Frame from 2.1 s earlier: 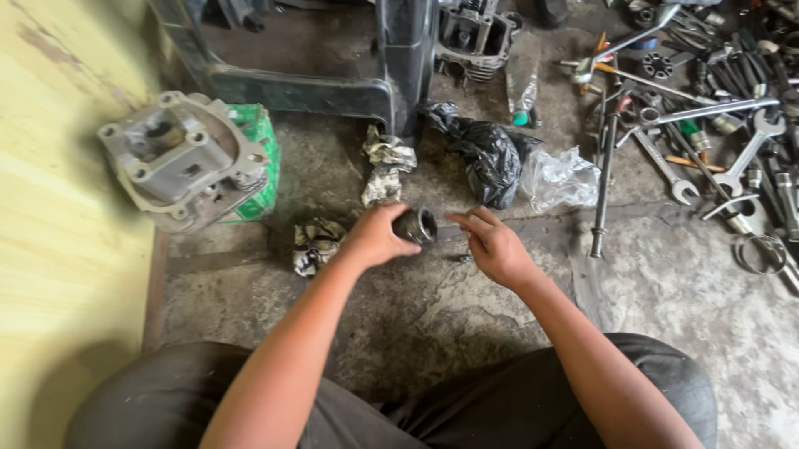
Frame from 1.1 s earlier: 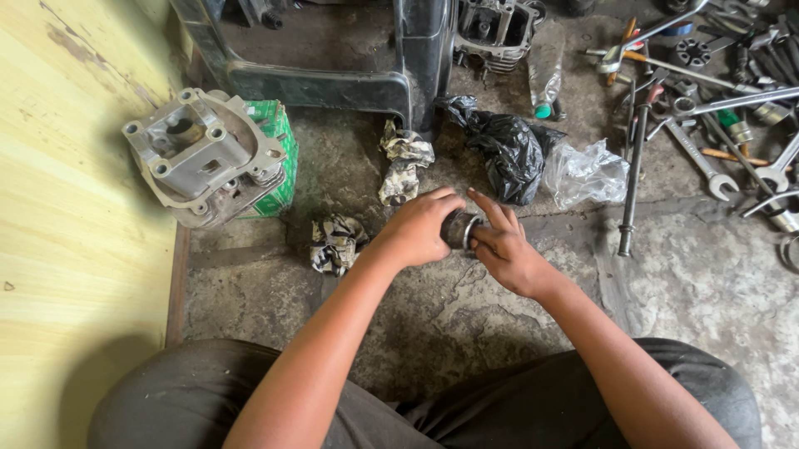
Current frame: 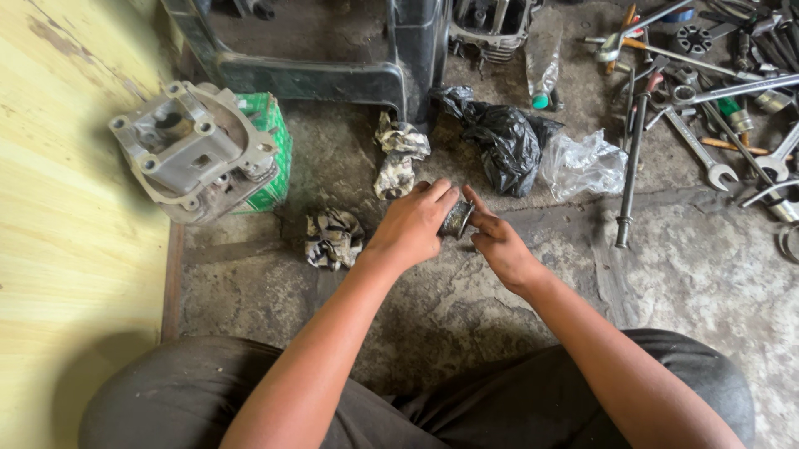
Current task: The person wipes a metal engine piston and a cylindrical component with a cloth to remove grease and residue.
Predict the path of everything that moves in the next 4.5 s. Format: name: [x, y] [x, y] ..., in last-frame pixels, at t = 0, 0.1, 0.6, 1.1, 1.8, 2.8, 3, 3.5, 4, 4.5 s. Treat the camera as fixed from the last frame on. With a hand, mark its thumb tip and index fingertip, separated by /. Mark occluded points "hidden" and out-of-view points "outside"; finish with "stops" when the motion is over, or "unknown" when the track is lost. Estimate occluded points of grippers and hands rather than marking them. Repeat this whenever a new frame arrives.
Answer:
dark hollow metal cylinder: [454, 217] [454, 214] [454, 215] [453, 223] [430, 202] [452, 227] stops
left hand: [419, 230]/[451, 192] [421, 224]/[452, 190] [420, 227]/[449, 186] [421, 225]/[446, 197] [402, 220]/[419, 180] [438, 235]/[459, 201] [442, 236]/[462, 205] [443, 237]/[461, 209] [430, 239]/[456, 204] [436, 241]/[457, 205]
right hand: [474, 243]/[467, 194] [471, 241]/[455, 207] [471, 241]/[456, 214] [460, 241]/[452, 232] [481, 226]/[470, 225] [492, 239]/[461, 235] [488, 240]/[459, 236] [490, 243]/[462, 240] [489, 244]/[472, 241] [485, 249]/[471, 245]

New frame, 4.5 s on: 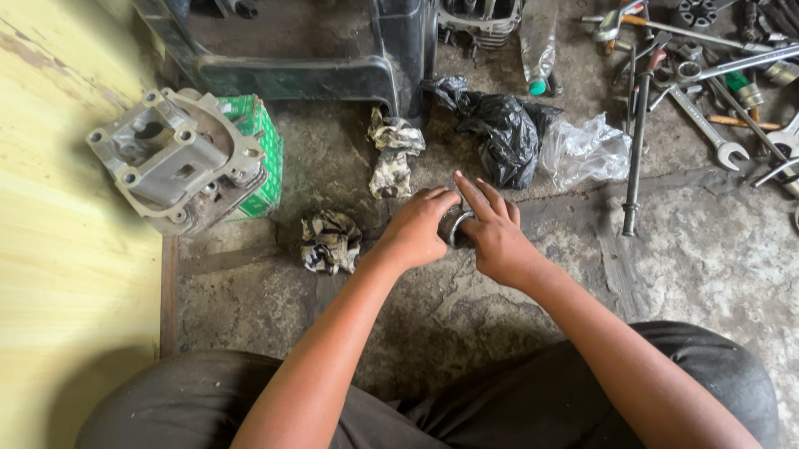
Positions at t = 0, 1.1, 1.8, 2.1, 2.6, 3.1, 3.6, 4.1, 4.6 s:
right hand: [487, 243]/[472, 240] [494, 240]/[463, 240] [496, 242]/[452, 220] [470, 240]/[454, 224] [501, 240]/[470, 228] [476, 254]/[458, 223] [478, 255]/[469, 211] [464, 248]/[455, 234] [480, 250]/[451, 220]

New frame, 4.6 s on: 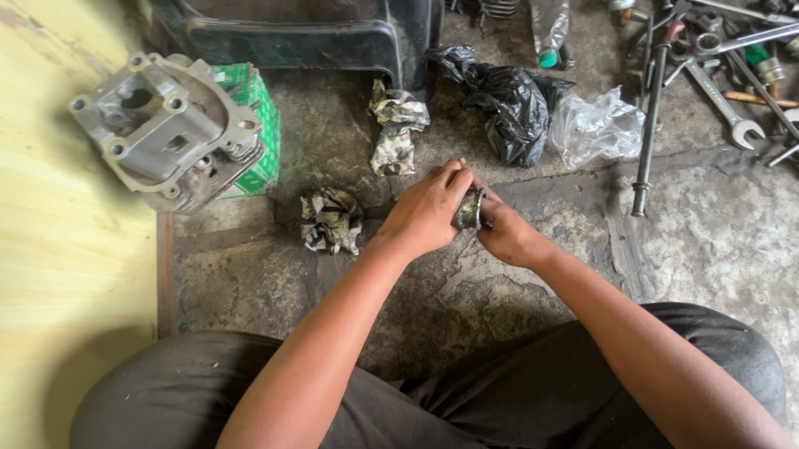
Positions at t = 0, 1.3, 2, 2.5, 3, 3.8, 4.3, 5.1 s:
dark hollow metal cylinder: [467, 208] [467, 200] [465, 197] [469, 203] [472, 199] [471, 201] [441, 166] [353, 77]
left hand: [442, 219]/[465, 176] [467, 231]/[464, 177] [462, 226]/[471, 174] [458, 233]/[473, 183] [466, 232]/[478, 180] [460, 225]/[481, 177] [444, 203]/[451, 142] [366, 115]/[342, 58]
right hand: [483, 232]/[455, 201] [466, 232]/[457, 196] [501, 228]/[464, 212] [488, 230]/[466, 214] [490, 224]/[467, 210] [498, 226]/[468, 213] [494, 226]/[476, 204] [347, 261]/[340, 249]

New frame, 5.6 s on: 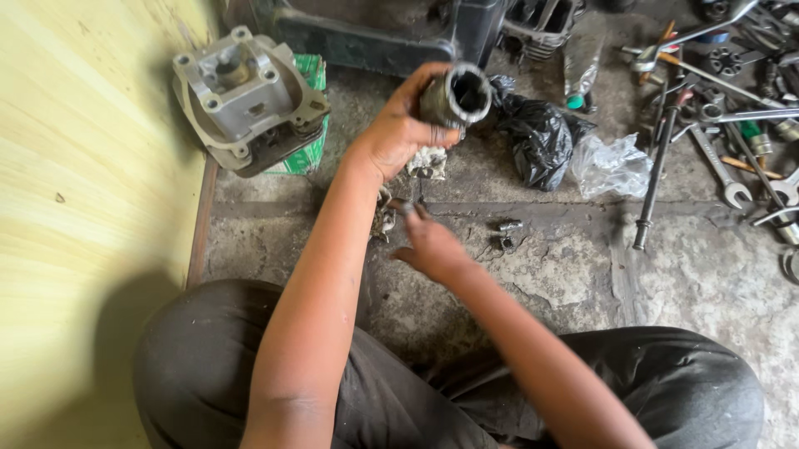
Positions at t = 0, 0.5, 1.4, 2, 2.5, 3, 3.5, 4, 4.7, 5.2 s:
dark hollow metal cylinder: [454, 99] [525, 190] [460, 227] [504, 185] [516, 185] [511, 193] [518, 191] [525, 190] [515, 196] [510, 187]
left hand: [457, 138]/[456, 75] [508, 220]/[536, 175] [442, 240]/[473, 219] [490, 208]/[510, 164] [501, 203]/[523, 164] [497, 204]/[518, 172] [504, 202]/[524, 168] [506, 210]/[536, 151] [489, 212]/[512, 173] [482, 201]/[506, 171]
right hand: [394, 258]/[397, 209] [591, 199]/[591, 162] [498, 236]/[482, 245] [508, 229]/[500, 203] [515, 226]/[507, 193] [510, 226]/[510, 183] [511, 229]/[515, 183] [517, 220]/[511, 194] [518, 230]/[501, 195] [510, 230]/[497, 201]

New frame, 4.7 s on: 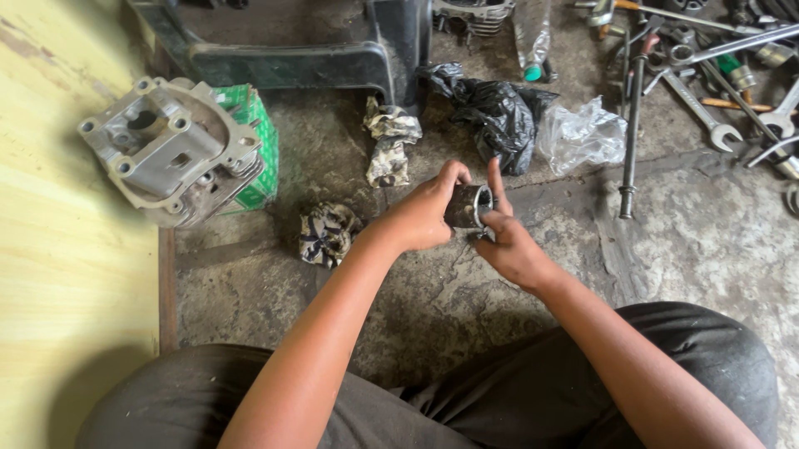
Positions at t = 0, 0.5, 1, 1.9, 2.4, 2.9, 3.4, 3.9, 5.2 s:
dark hollow metal cylinder: [467, 207] [460, 200] [465, 199] [408, 139] [258, 58] [277, 84] [298, 86] [318, 100] [306, 103]
left hand: [443, 230]/[460, 182] [432, 221]/[452, 183] [427, 216]/[450, 179] [425, 168]/[397, 138] [315, 67]/[267, 50] [323, 88]/[301, 83] [341, 101]/[320, 90] [359, 116]/[338, 101] [348, 117]/[336, 106]
right hand: [478, 242]/[452, 209] [472, 242]/[452, 214] [470, 242]/[448, 204] [471, 236]/[453, 183] [373, 251]/[365, 219] [342, 227]/[342, 212] [337, 224]/[349, 217] [352, 252]/[367, 221] [347, 234]/[352, 211]

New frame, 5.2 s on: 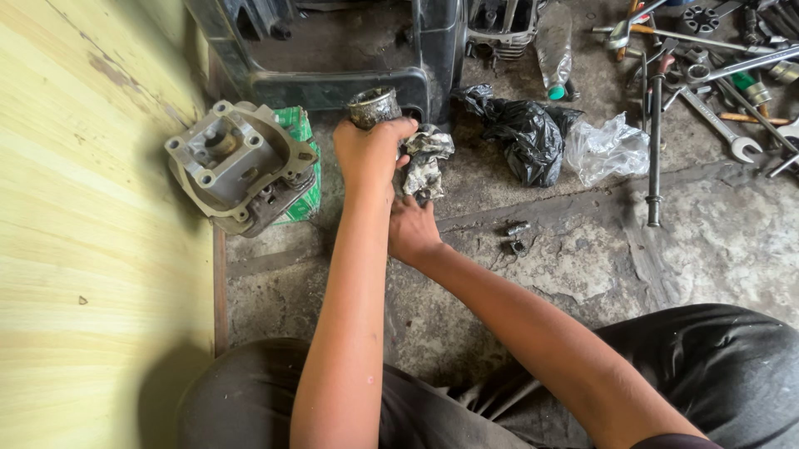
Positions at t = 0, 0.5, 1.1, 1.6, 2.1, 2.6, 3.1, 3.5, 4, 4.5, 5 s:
dark hollow metal cylinder: [373, 110] [374, 109] [375, 106] [450, 147] [498, 185] [492, 203] [495, 202] [491, 213] [491, 223] [479, 220] [485, 222]
left hand: [411, 123]/[399, 113] [410, 123]/[394, 111] [410, 125]/[402, 114] [465, 179]/[456, 124] [506, 215]/[512, 165] [476, 214]/[497, 173] [476, 213]/[490, 185] [472, 232]/[479, 205] [467, 237]/[479, 218] [455, 241]/[480, 203] [457, 242]/[482, 215]
right hand: [385, 235]/[390, 215] [397, 244]/[394, 228] [431, 250]/[407, 241] [536, 195]/[538, 151] [553, 207]/[537, 173] [539, 215]/[522, 222] [530, 227]/[518, 227] [523, 233]/[521, 236] [507, 237]/[515, 238] [525, 223]/[505, 225] [509, 236]/[508, 241]

